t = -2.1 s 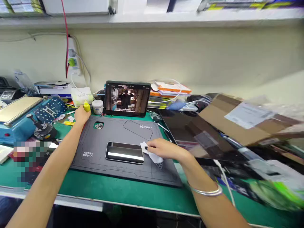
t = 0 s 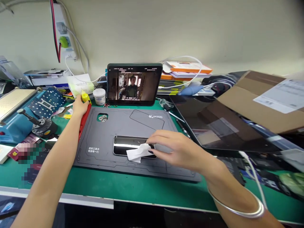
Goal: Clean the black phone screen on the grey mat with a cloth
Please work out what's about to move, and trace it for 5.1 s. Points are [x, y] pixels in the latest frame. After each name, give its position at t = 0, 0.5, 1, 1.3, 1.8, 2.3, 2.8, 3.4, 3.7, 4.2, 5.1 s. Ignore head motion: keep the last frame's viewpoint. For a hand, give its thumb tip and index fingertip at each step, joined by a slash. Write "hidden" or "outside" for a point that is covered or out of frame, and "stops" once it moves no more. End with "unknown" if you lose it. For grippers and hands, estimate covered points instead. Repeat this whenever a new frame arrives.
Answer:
white cleaning cloth: [139, 152] [147, 136] [135, 138] [129, 140] [135, 140] [128, 139] [123, 141] [151, 147] [145, 143] [118, 142] [140, 148]
left hand: [89, 102]/[85, 98] [89, 102]/[86, 99] [87, 98]/[84, 97] [87, 97]/[85, 98] [87, 95]/[84, 97] [87, 93]/[85, 98] [84, 92]/[84, 98] [84, 91]/[84, 98] [84, 91]/[84, 98] [85, 91]/[84, 98] [78, 92]/[80, 97]
right hand: [151, 147]/[146, 148] [147, 152]/[144, 147] [141, 156]/[134, 148] [135, 162]/[127, 148] [134, 156]/[133, 148] [130, 158]/[125, 145] [125, 162]/[121, 148] [148, 151]/[151, 152] [146, 152]/[143, 148] [123, 169]/[115, 149] [137, 154]/[140, 155]

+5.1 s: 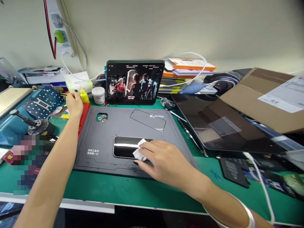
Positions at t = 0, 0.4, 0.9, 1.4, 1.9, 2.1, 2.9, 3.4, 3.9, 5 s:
white cleaning cloth: [141, 150] [142, 145] [119, 146] [119, 141] [120, 147] [127, 145] [124, 149] [127, 143] [122, 144] [124, 142]
left hand: [76, 92]/[77, 96] [106, 105]/[102, 111] [114, 156]/[120, 136] [116, 157]/[122, 134] [119, 157]/[123, 132] [120, 160]/[124, 132] [113, 155]/[122, 132] [112, 155]/[121, 130] [112, 154]/[120, 131] [114, 156]/[122, 133]
right hand: [137, 157]/[141, 157] [148, 146]/[144, 150] [124, 174]/[117, 152] [122, 175]/[115, 145] [128, 180]/[119, 151] [136, 180]/[125, 150] [133, 180]/[123, 155] [131, 173]/[124, 149] [126, 180]/[119, 150] [125, 174]/[122, 148]

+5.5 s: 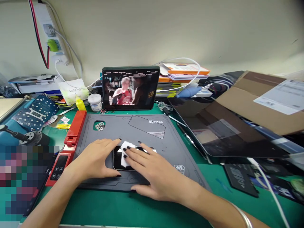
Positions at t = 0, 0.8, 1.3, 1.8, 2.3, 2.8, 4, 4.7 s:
white cleaning cloth: [126, 153] [119, 157] [122, 151] [117, 159] [122, 154] [121, 157] [132, 154] [147, 155]
right hand: [130, 189]/[124, 160] [128, 209]/[117, 168] [125, 200]/[117, 158] [127, 209]/[116, 168] [128, 204]/[119, 162] [130, 202]/[117, 165] [132, 170]/[131, 160] [154, 188]/[144, 162]

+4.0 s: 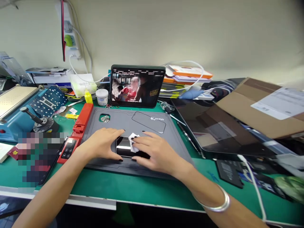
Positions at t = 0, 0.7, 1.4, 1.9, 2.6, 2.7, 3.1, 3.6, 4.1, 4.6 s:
white cleaning cloth: [134, 142] [147, 144] [147, 144] [145, 147] [145, 144] [146, 144] [150, 140] [151, 141] [151, 139] [140, 138]
left hand: [120, 158]/[125, 132] [121, 153]/[121, 135] [121, 159]/[118, 137] [120, 161]/[119, 139] [119, 157]/[118, 138] stops
right hand: [133, 155]/[133, 147] [151, 173]/[144, 150] [149, 177]/[144, 149] [149, 179]/[141, 150] [148, 176]/[141, 147] [149, 176]/[142, 147] [148, 167]/[146, 142] [148, 166]/[145, 144] [149, 162]/[147, 140] [133, 156]/[133, 142]

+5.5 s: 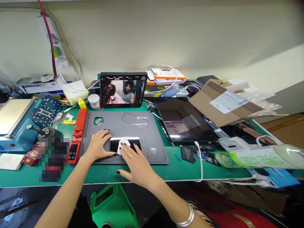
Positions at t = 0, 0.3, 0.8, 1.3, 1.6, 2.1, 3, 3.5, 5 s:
white cleaning cloth: [123, 145] [132, 142] [132, 144] [133, 141] [132, 139] [115, 143] [125, 138] [122, 143] [133, 143]
right hand: [120, 168]/[120, 149] [126, 163]/[126, 145] [127, 165]/[127, 147] [129, 163]/[129, 145] [130, 160]/[127, 143] [115, 170]/[112, 150] [118, 161]/[118, 144] [120, 165]/[119, 147] [129, 164]/[130, 146]

